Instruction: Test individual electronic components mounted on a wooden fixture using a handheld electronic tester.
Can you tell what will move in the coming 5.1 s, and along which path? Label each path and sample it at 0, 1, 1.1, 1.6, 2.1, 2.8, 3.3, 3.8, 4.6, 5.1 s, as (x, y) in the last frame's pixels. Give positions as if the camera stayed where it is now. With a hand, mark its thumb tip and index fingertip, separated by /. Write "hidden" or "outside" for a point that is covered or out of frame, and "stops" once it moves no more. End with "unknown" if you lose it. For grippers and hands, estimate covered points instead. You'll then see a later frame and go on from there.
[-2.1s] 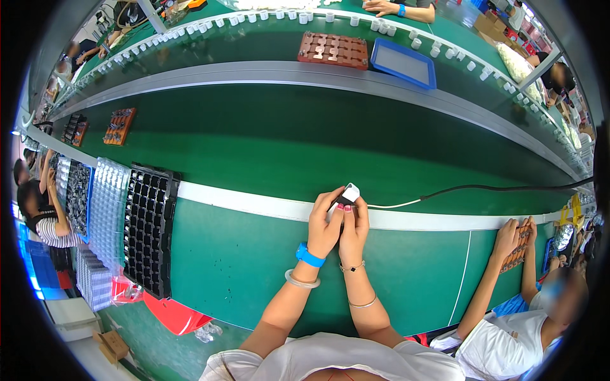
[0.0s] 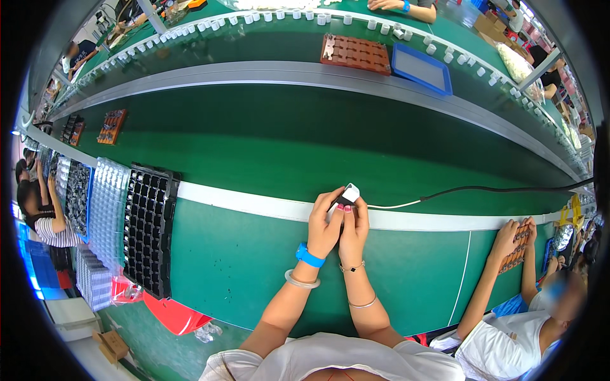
white and black corded tester: (348, 195) (340, 198) (339, 199) (356, 245) (378, 311) (414, 258) (390, 248) (348, 264) (352, 267) (375, 261)
orange wooden fixture board: (515, 250) (515, 250) (515, 250) (515, 250) (458, 275) (346, 278) (335, 280) stops
round electronic component: hidden (488, 256) (488, 256) (488, 256) (488, 256) (488, 256) (316, 252) (317, 255) (332, 263) (325, 260)
round electronic component: hidden (484, 269) (484, 269) (484, 269) (484, 269) (484, 269) (484, 269) (484, 269) (394, 264) (337, 255)
left hand: (340, 207)/(343, 190) (332, 208)/(338, 193) (332, 207)/(338, 193) (307, 211)/(311, 207) (438, 236)/(446, 231) (300, 295)/(297, 293) (313, 261)/(312, 250) (315, 265)/(314, 254) (331, 274)/(332, 259) (330, 267)/(335, 253)
right hand: (345, 207)/(349, 195) (338, 209)/(345, 194) (339, 209)/(346, 194) (362, 250)/(364, 234) (376, 319)/(380, 297) (422, 263)/(421, 245) (392, 255)/(395, 236) (349, 270)/(348, 254) (349, 273)/(352, 255) (370, 268)/(379, 249)

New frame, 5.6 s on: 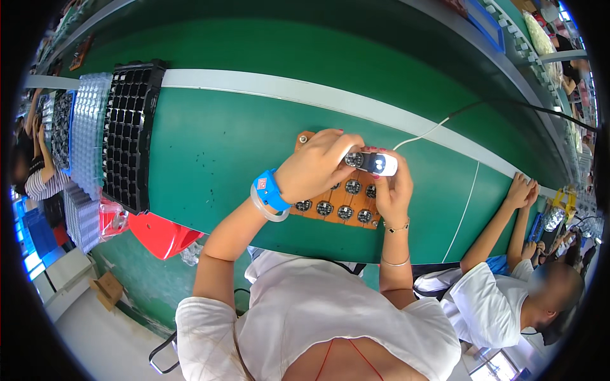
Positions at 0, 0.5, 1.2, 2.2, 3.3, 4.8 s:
white and black corded tester: (376, 164) (403, 168) (420, 174) (411, 173) (401, 199) (380, 199)
round electronic component: (354, 159) hidden hidden (339, 154) stops
round electronic component: (380, 165) (380, 165) (378, 164) (382, 163) (392, 180) (392, 180)
left hand: (353, 167)/(357, 146) (359, 166)/(372, 150) (373, 169)/(390, 149) (371, 168)/(380, 163) (370, 201)/(371, 190) (359, 199)/(360, 188)
right hand: (373, 169)/(381, 152) (399, 174)/(408, 157) (415, 180)/(425, 163) (406, 179)/(416, 164) (395, 205)/(404, 190) (379, 204)/(384, 186)

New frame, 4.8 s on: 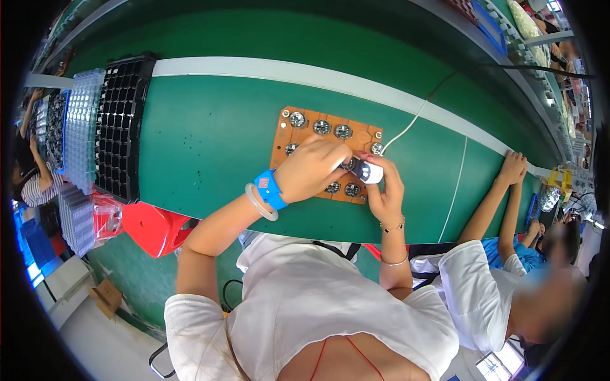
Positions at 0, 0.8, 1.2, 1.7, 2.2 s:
white and black corded tester: (366, 171) (356, 166) (353, 166) (339, 163) (359, 159)
left hand: (345, 173)/(344, 160) (320, 167)/(322, 150) (328, 171)/(329, 151) (299, 164)/(297, 146) (299, 164)/(295, 141)
right hand: (366, 177)/(369, 158) (356, 174)/(360, 155) (352, 174)/(356, 152) (339, 172)/(341, 151) (354, 167)/(362, 144)

